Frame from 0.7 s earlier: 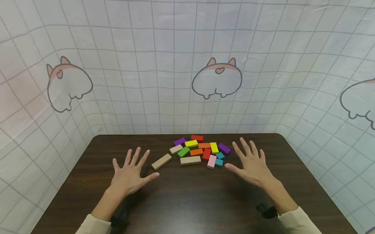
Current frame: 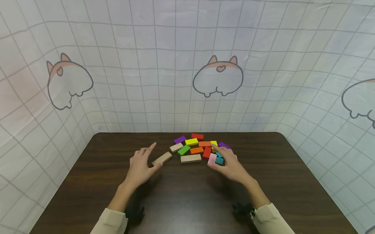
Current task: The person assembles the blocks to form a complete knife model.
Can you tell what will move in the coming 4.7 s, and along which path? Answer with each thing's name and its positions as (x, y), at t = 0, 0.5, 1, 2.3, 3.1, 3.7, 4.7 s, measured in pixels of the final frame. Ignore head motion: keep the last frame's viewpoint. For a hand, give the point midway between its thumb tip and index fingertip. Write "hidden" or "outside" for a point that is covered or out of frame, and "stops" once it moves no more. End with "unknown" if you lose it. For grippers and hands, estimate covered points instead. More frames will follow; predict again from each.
long plain wooden block: (162, 159) (162, 159) (162, 159) (162, 163) (162, 169) stops
long plain wooden block: (191, 159) (191, 159) (191, 159) (194, 164) (193, 172) (190, 171) (184, 168)
left hand: (160, 152) (158, 155) (160, 159) (159, 163) (158, 167) stops
right hand: (209, 153) (202, 155) (199, 155) (198, 161) (198, 169) (195, 168) (189, 167)

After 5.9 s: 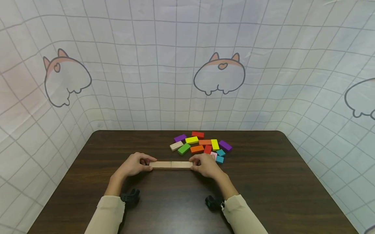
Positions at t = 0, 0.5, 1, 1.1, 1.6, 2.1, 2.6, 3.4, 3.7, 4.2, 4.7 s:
pink block: (213, 157) (213, 157) (213, 157) (213, 157) (213, 157) (213, 160) (211, 162) (207, 163) (204, 167) (202, 166) (199, 165)
right hand: (189, 163) (188, 163) (189, 162) (191, 160) (210, 152) (210, 156) (211, 158) (208, 162) (206, 165) (204, 164) (201, 164)

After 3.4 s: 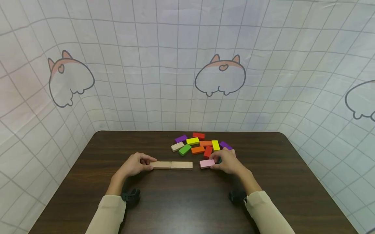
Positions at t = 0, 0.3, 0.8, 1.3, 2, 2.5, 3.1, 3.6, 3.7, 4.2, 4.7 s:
pink block: (207, 164) (205, 167) (203, 166) (200, 165) stops
right hand: (209, 162) (206, 165) (205, 165) (202, 164) (202, 164) (206, 159) (227, 144) (226, 145) (225, 146) (226, 147) (231, 148)

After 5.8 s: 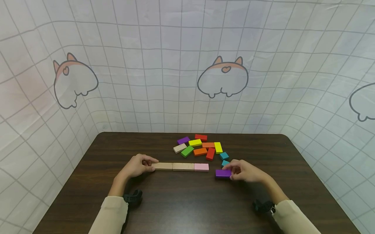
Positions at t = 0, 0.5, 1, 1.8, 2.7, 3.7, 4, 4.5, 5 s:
purple block: (223, 174) (221, 173) (218, 170) (216, 168) stops
yellow block: (218, 148) (218, 148) (218, 148) (218, 148) (218, 148) (218, 148) (218, 148) (217, 144) (219, 140)
small teal block: (226, 164) (225, 163) (222, 159) stops
right hand: (224, 171) (222, 171) (220, 168) (217, 166) (218, 165) (220, 147) (218, 141) (214, 141) (216, 138)

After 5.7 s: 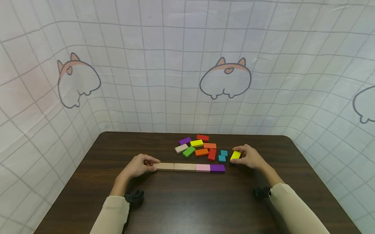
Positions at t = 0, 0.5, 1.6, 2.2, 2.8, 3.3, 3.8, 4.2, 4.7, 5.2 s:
yellow block: (236, 157) (236, 162) (234, 168) stops
right hand: (230, 154) (232, 158) (235, 165) (234, 167) (234, 167) (234, 167) (231, 158) (218, 151) (212, 151) (211, 153)

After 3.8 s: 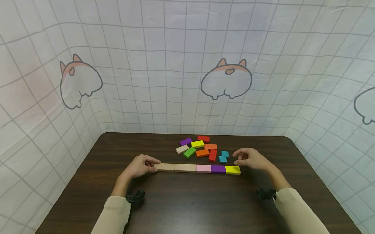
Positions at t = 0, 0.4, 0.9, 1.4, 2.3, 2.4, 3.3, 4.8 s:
red block: (213, 155) (213, 155) (212, 156) (212, 158) (209, 158) (210, 158) (213, 158) (200, 177)
right hand: (232, 159) (218, 151) (212, 152) (212, 154) (211, 155) (211, 155) (215, 157) (204, 175)

